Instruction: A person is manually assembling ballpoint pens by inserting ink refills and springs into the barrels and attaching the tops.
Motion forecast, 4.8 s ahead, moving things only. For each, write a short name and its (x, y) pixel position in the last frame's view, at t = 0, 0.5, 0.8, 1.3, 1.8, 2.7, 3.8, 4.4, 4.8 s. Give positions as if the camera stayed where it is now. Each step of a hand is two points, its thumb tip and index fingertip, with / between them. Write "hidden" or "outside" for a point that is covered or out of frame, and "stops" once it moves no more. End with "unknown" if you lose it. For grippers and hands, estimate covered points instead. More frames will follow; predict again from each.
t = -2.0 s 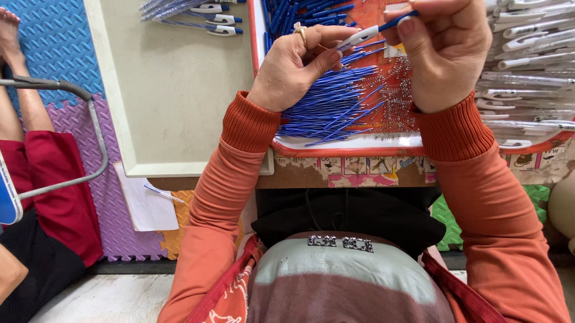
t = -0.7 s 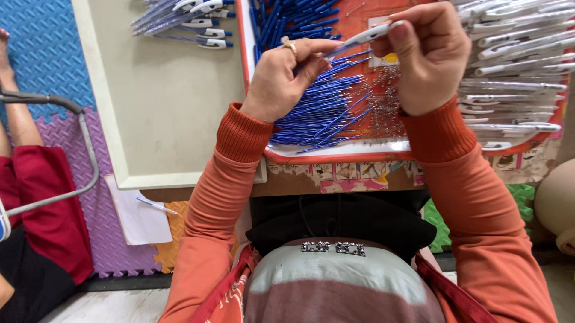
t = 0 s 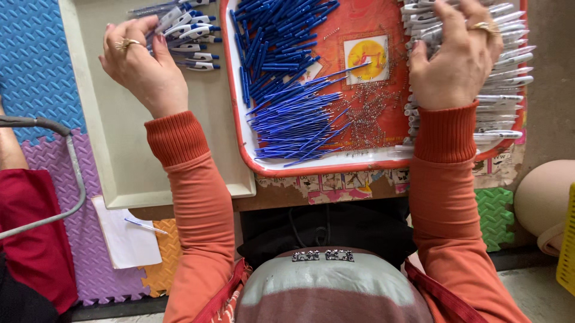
white and clear pen barrel: (160, 24) (160, 38) (160, 46) (160, 59) stops
left hand: (156, 36)/(158, 23) (197, 25)/outside (201, 31)/(187, 11) (275, 47)/(275, 41) (283, 66)/(278, 62) (288, 64)/(291, 55) (291, 75)/(308, 43) (295, 82)/(307, 59) (300, 84)/(310, 63)
right hand: (421, 42)/(438, 4) (422, 40)/(426, 27) (427, 36)/(424, 28) (417, 30)/(430, 26) (336, 35)/(348, 37) (349, 51)/(339, 45) (294, 106)/(293, 113) (344, 45)/(353, 47) (339, 55)/(352, 53)

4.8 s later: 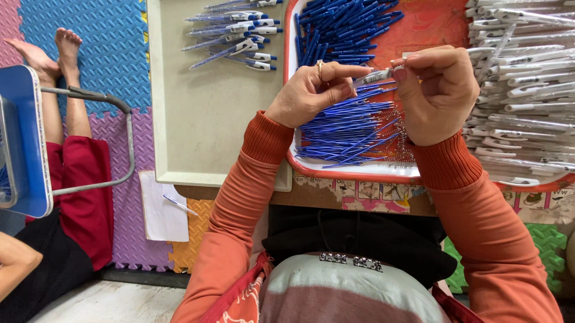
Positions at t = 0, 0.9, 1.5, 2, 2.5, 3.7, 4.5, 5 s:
white and clear pen barrel: (364, 81) (360, 76) (351, 56) (348, 55) (345, 51) (357, 72) (364, 77) (350, 53)
thin blue ink refill: hidden hidden hidden hidden (370, 81) (434, 48) (425, 61) (366, 44)
left hand: (354, 90)/(367, 72) (350, 87)/(364, 67) (342, 72)/(352, 48) (341, 70)/(351, 47) (336, 67)/(343, 42) (351, 84)/(362, 63) (357, 87)/(368, 70) (346, 70)/(353, 48)
right hand: (399, 66)/(413, 65) (391, 63)/(389, 56) (367, 84)/(376, 80) (365, 89)/(367, 89) (377, 85)/(376, 73) (426, 52)/(432, 51) (412, 63)/(415, 44) (375, 72)/(374, 49)

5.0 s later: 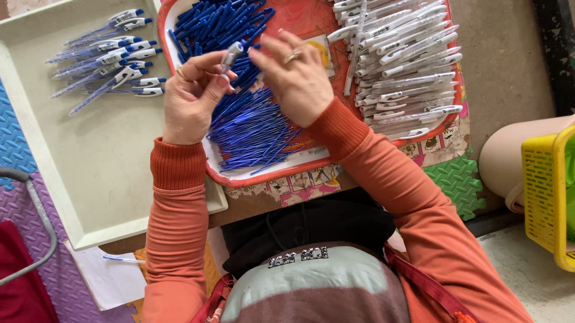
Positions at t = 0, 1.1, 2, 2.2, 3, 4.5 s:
white and clear pen barrel: (227, 61) (238, 66) (247, 79) stops
blue pen plunger: hidden (252, 82) (296, 46) (294, 51) (278, 57) hidden
left hand: (229, 79)/(229, 55) (237, 83)/(236, 59) (246, 92)/(249, 72) stops
right hand: (265, 72)/(253, 51) (264, 88)/(266, 84) (303, 43)/(317, 27) (290, 50)/(307, 35) (285, 50)/(295, 54) (270, 61)/(277, 74)

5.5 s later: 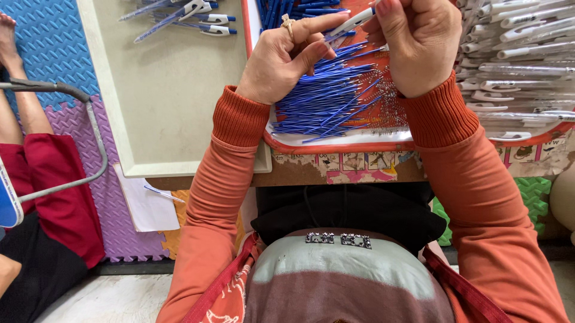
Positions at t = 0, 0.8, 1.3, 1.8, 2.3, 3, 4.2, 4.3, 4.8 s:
white and clear pen barrel: (341, 30) (340, 29) (342, 27) (342, 31) (343, 31) (331, 38) hidden hidden hidden
white and clear pen barrel: hidden hidden hidden hidden hidden hidden outside outside (396, 29)
left hand: (327, 45)/(342, 15) (324, 47)/(340, 18) (325, 43)/(342, 13) (326, 47)/(340, 16) (325, 48)/(340, 19) (318, 41)/(334, 26) (312, 44)/(309, 37) (313, 49)/(309, 40) (310, 37)/(311, 28)
right hand: outside/(376, 16) (374, 4)/(370, 15) outside/(383, 6) outside/(381, 12) (378, 1)/(377, 13) (368, 14)/(368, 18) outside outside (383, 43)/(396, 33)

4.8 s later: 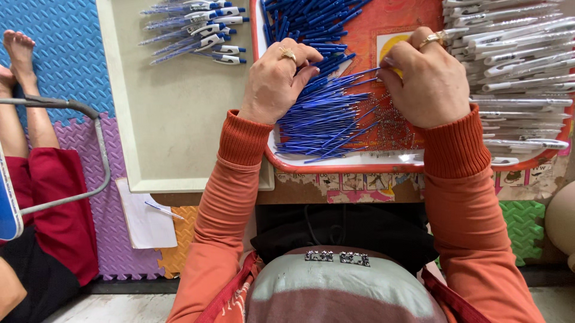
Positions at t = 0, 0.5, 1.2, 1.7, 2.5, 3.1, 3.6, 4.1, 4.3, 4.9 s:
white and clear pen barrel: (392, 61) (394, 65) (346, 69) (340, 65) (324, 56) (320, 49) (310, 42) (312, 42) (325, 56) (328, 58)
thin blue ink refill: hidden hidden hidden hidden hidden hidden (335, 83) (388, 49) (397, 43) (399, 38)
left hand: (314, 66)/(316, 59) (324, 69)/(330, 58) (329, 70)/(328, 68) (343, 72)/(343, 43) (323, 61)/(323, 45) (318, 61)/(317, 43) (310, 55)/(305, 36) (313, 54)/(310, 36) (326, 65)/(327, 47) (328, 68)/(329, 52)
right hand: (381, 73)/(393, 65) (383, 74)/(397, 71) (372, 60)/(362, 55) (366, 62)/(351, 40) (365, 54)/(363, 54) (380, 48)/(375, 45) (336, 83)/(338, 81) (375, 61)/(385, 54) (387, 47)/(465, 2) (390, 41)/(485, 11)

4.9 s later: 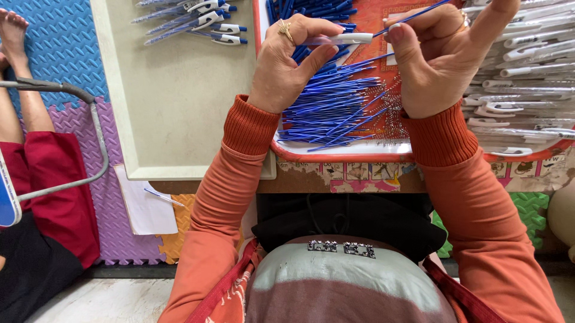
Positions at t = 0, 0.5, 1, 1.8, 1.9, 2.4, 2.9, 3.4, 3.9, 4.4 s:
white and clear pen barrel: (334, 39) (326, 32) (318, 21) (320, 23) (319, 18) (317, 23) (332, 31) (331, 34) (334, 33) (335, 37)
thin blue ink refill: (411, 17) (342, 31) hidden hidden hidden hidden hidden hidden hidden hidden
blue pen plunger: hidden hidden hidden (323, 63) (323, 60) (335, 57) (394, 22) (397, 21) (387, 20) (386, 23)
left hand: (334, 50)/(336, 32) (328, 41)/(330, 23) (316, 31)/(319, 13) (317, 32)/(320, 12) (316, 32)/(318, 11) (315, 30)/(318, 11) (329, 45)/(333, 23) stops
right hand: (401, 21)/outside (364, 42)/outside (341, 59)/(318, 48) (342, 64)/(342, 59) (342, 62)/(343, 60) (347, 54)/(349, 50) (399, 16)/(421, 7) (416, 5)/(428, 13) (405, 7)/(408, 18) (400, 9)/(404, 24)

